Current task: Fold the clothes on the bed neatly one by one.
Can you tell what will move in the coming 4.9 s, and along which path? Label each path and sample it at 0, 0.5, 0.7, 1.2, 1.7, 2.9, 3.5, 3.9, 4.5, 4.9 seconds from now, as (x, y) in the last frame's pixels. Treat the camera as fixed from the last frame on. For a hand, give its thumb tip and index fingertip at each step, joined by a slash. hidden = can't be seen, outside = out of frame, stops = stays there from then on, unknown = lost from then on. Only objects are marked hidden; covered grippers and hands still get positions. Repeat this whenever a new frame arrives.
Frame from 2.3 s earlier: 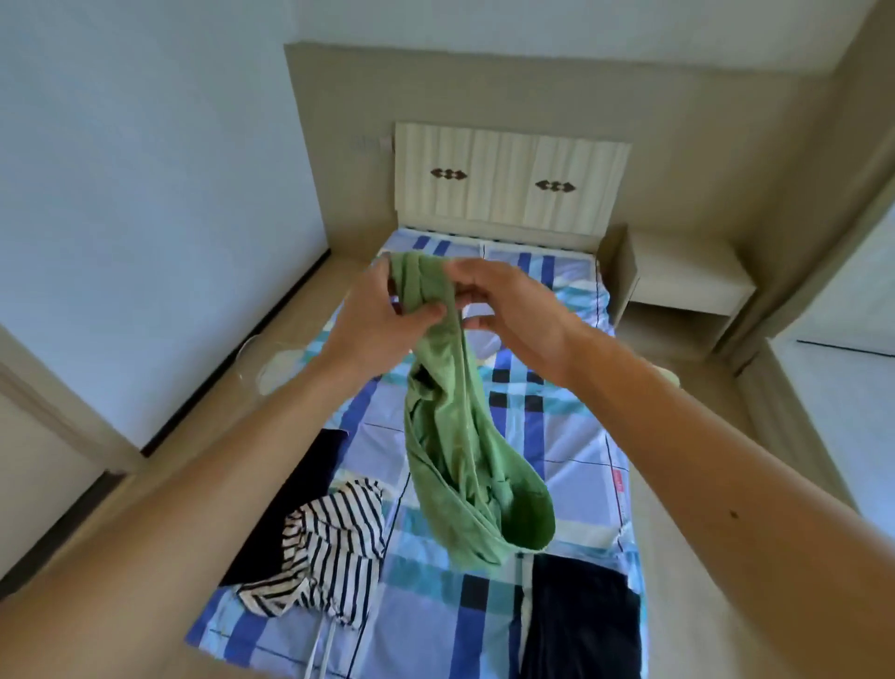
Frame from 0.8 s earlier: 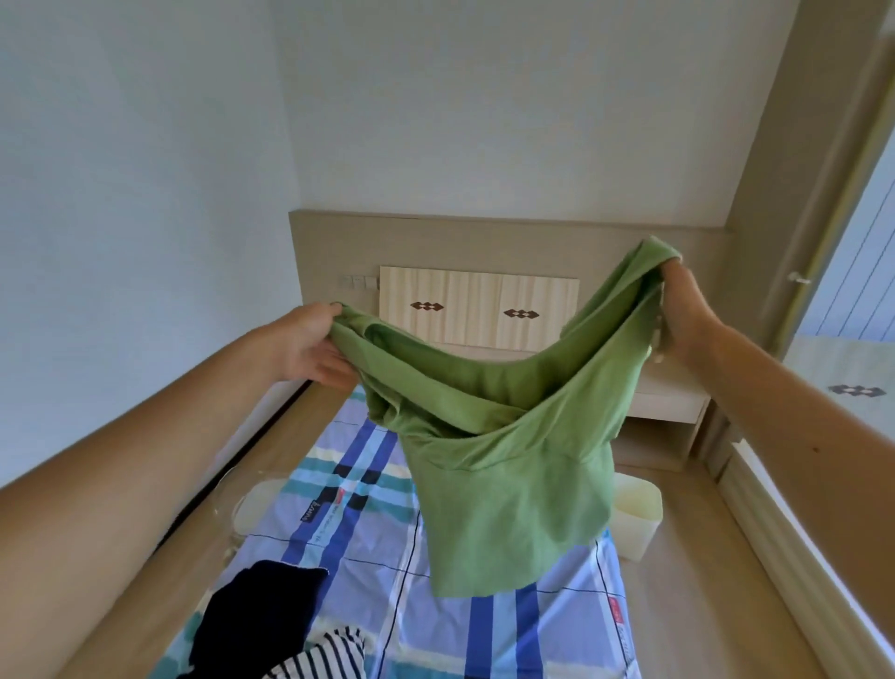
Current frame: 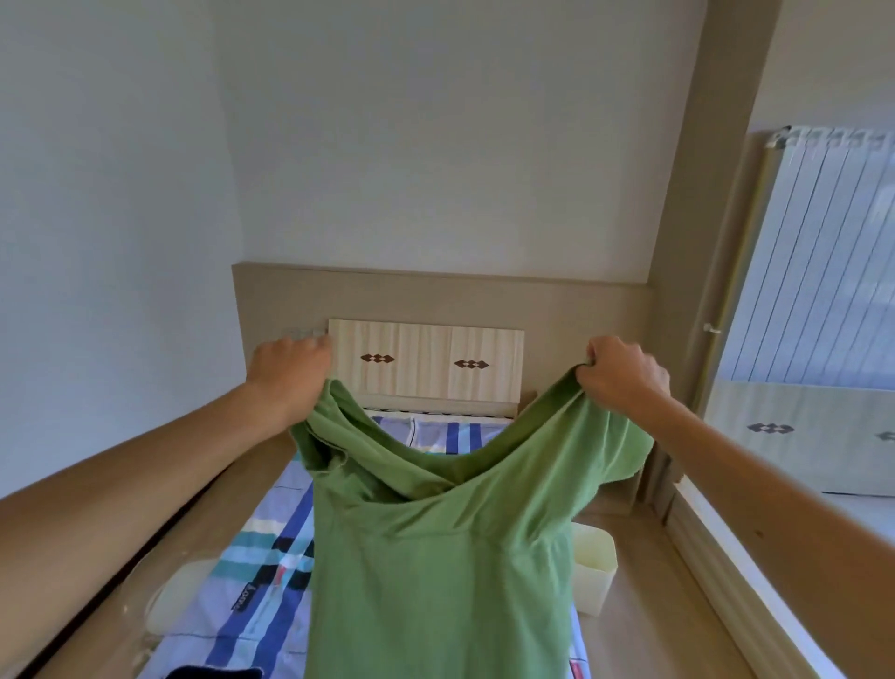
green top: (447, 532) (455, 510) (430, 522) (413, 513) (435, 497) (424, 536) (400, 547) (413, 547) outside outside
left hand: (302, 366)/(317, 347) (383, 329)/(383, 342) (453, 311)/(440, 334) (353, 272)/(375, 334) (404, 303)/(404, 319) (437, 337)/(421, 366) (389, 417)/(405, 395) (351, 454)/(362, 459) outside outside
right hand: (591, 369)/(592, 372) (541, 354)/(532, 357) (445, 393)/(438, 381) (456, 300)/(467, 334) (431, 305)/(452, 332) (414, 363)/(405, 379) (417, 440)/(412, 415) (427, 458)/(427, 456) outside outside

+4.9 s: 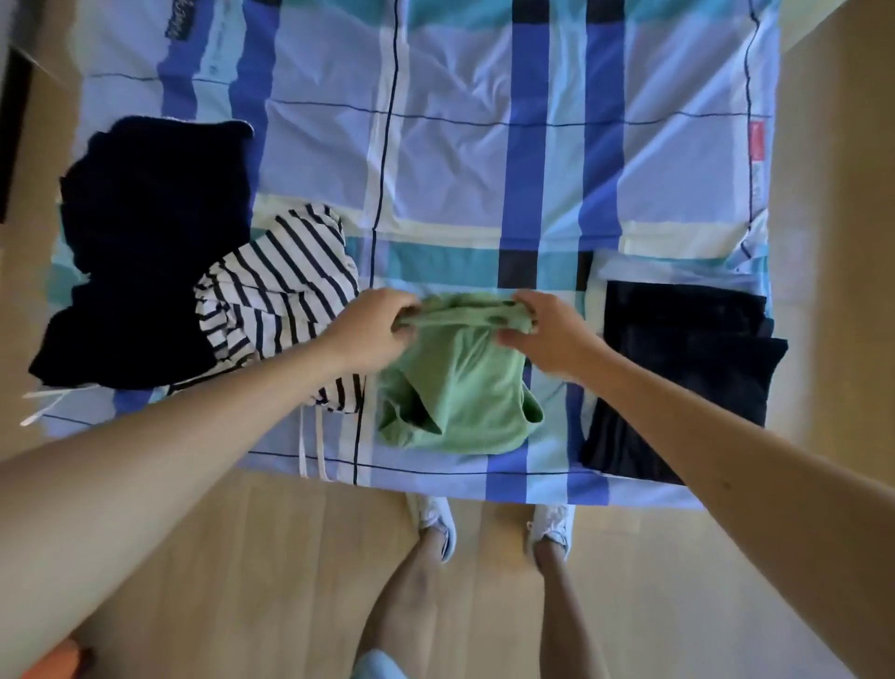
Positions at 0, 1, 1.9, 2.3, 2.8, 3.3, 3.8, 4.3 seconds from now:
green top: (459, 375) (632, 271) (657, 360) stops
black and white striped shirt: (277, 297) (277, 297) (277, 297) (277, 297) (272, 309) (259, 331) (243, 224) hidden
left hand: (412, 334)/(420, 328) (628, 315)/(618, 278) (636, 426)/(653, 351) (389, 384)/(365, 323) (260, 325)/(194, 279) (289, 289)/(285, 306) (155, 116)/(163, 152) unknown
right hand: (492, 340)/(500, 318) (709, 298)/(723, 238) (674, 422)/(691, 371) (478, 354)/(494, 301) (299, 351)/(314, 292) (276, 320)/(292, 314) (362, 135)/(360, 159) unknown

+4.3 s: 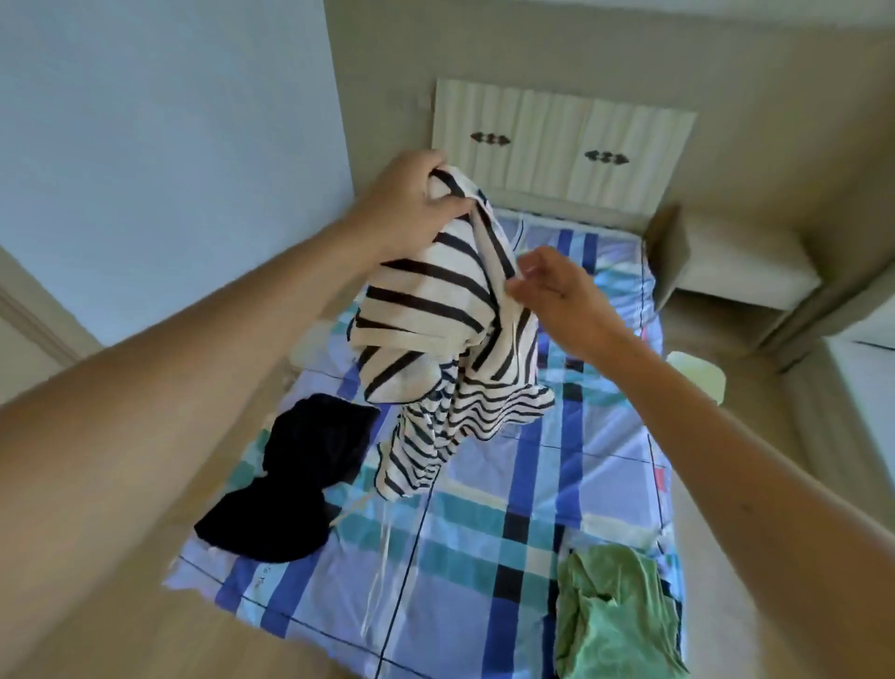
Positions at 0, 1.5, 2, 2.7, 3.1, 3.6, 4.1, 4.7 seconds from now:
black and white striped shirt: (441, 336) (505, 186) (589, 178) (519, 261) (524, 250) (589, 245) (439, 420) (449, 480)
left hand: (473, 202)/(450, 198) outside outside outside outside outside (381, 314)/(386, 315) (460, 442)/(457, 418)
right hand: (504, 282)/(519, 279) outside outside outside outside outside (543, 361)/(546, 356) (537, 443)/(564, 433)

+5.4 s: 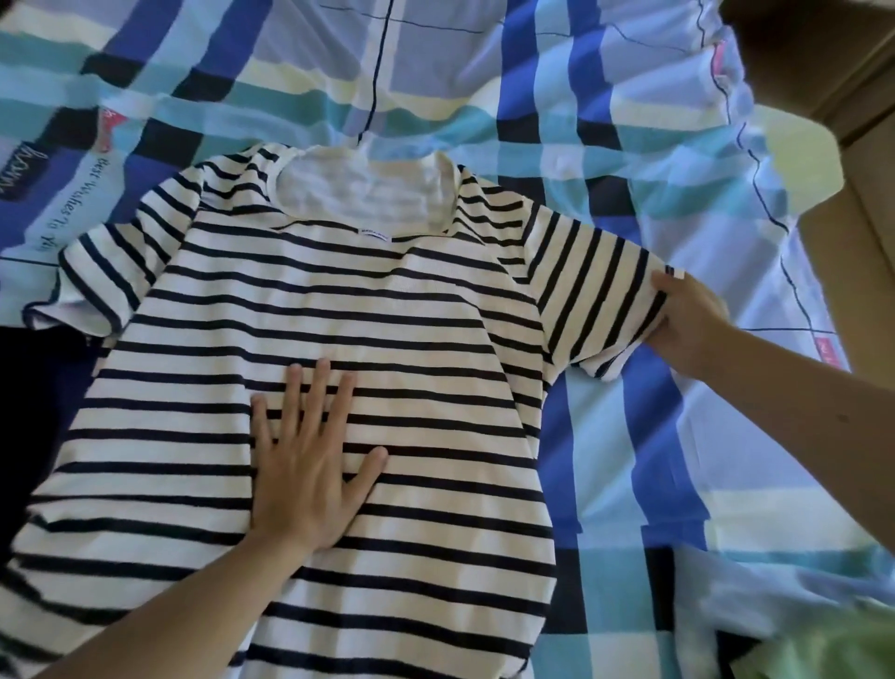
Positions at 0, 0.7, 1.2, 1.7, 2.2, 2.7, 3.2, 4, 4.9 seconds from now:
black and white striped shirt: (343, 406) (306, 401) (311, 408) (300, 411) (347, 409) (322, 397) (312, 392) (357, 406) (328, 510)
left hand: (380, 445)/(347, 380) (381, 445)/(346, 376) (383, 444)/(345, 375) (382, 444)/(344, 374) (330, 396)/(325, 359) outside/(1, 203) (225, 149)/(232, 166) (294, 283)/(270, 238) unknown
right hand: (651, 278)/(646, 272) (538, 217)/(555, 217) (475, 265)/(535, 239) (466, 209)/(478, 179) (403, 391)/(431, 344) (400, 395)/(432, 346) (401, 396)/(433, 345) (477, 271)/(506, 177) (469, 302)/(467, 289)

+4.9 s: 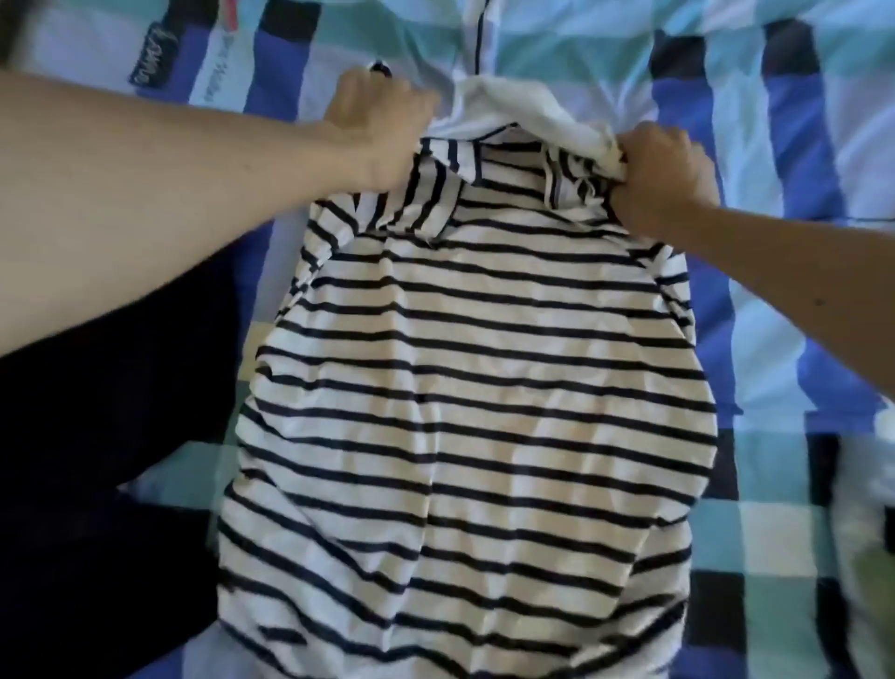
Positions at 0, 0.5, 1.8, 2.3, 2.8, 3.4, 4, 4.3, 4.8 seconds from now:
black and white striped shirt: (475, 392) (467, 589) (471, 574) (484, 590) (433, 649) (303, 577) outside hidden outside
right hand: (627, 184)/(622, 170) outside (731, 505)/(722, 488) (672, 585)/(749, 515) (563, 571)/(598, 506) (391, 590)/(477, 506) outside/(668, 669) unknown

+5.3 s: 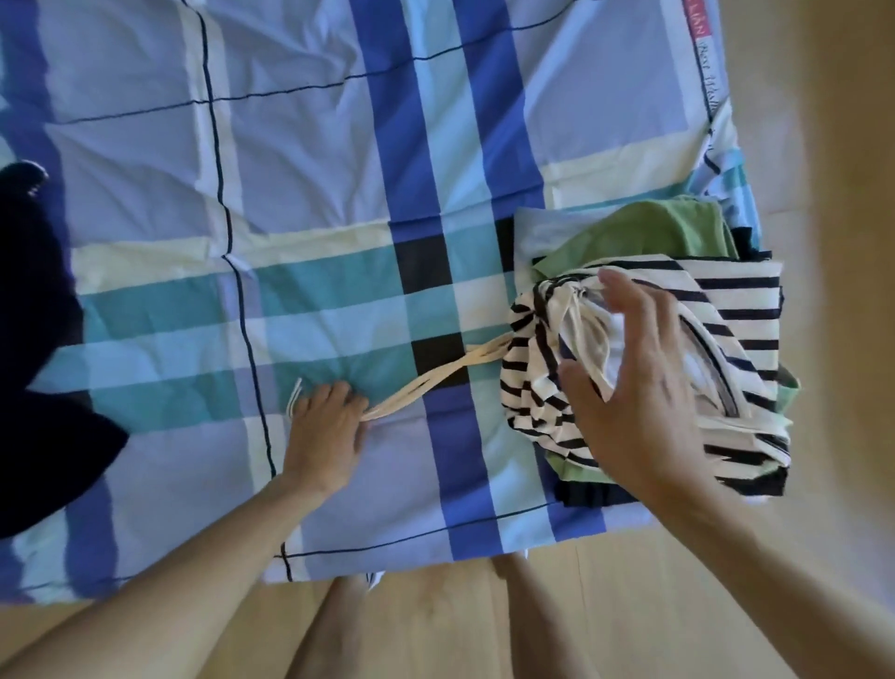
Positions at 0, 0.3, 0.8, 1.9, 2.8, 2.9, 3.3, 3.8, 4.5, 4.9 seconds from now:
black and white striped shirt: (657, 367) (639, 365) (767, 392) (279, 406) stops
black shirt with white-trimmed collar: (35, 350) (35, 350) (35, 350) (35, 350) (225, 381) (258, 371) (300, 387) (315, 360) (353, 403) (306, 288)
left hand: (360, 433)/(356, 422) (472, 394)/(460, 411) (764, 302)/(799, 304) (71, 386)/(10, 358) (122, 493)/(154, 437) (82, 446)/(108, 420) (108, 360)/(117, 348) (131, 357)/(122, 340) (218, 380)/(221, 365) (33, 133)/outside
right hand: (568, 366)/(601, 276) (459, 410)/(416, 360) (798, 363)/(801, 373) (210, 345)/(218, 289) (152, 418)/(170, 373) (195, 390)/(197, 378) (256, 362)/(260, 350) (278, 266)/(274, 270) (357, 320)/(376, 319) (250, 106)/(319, 71)

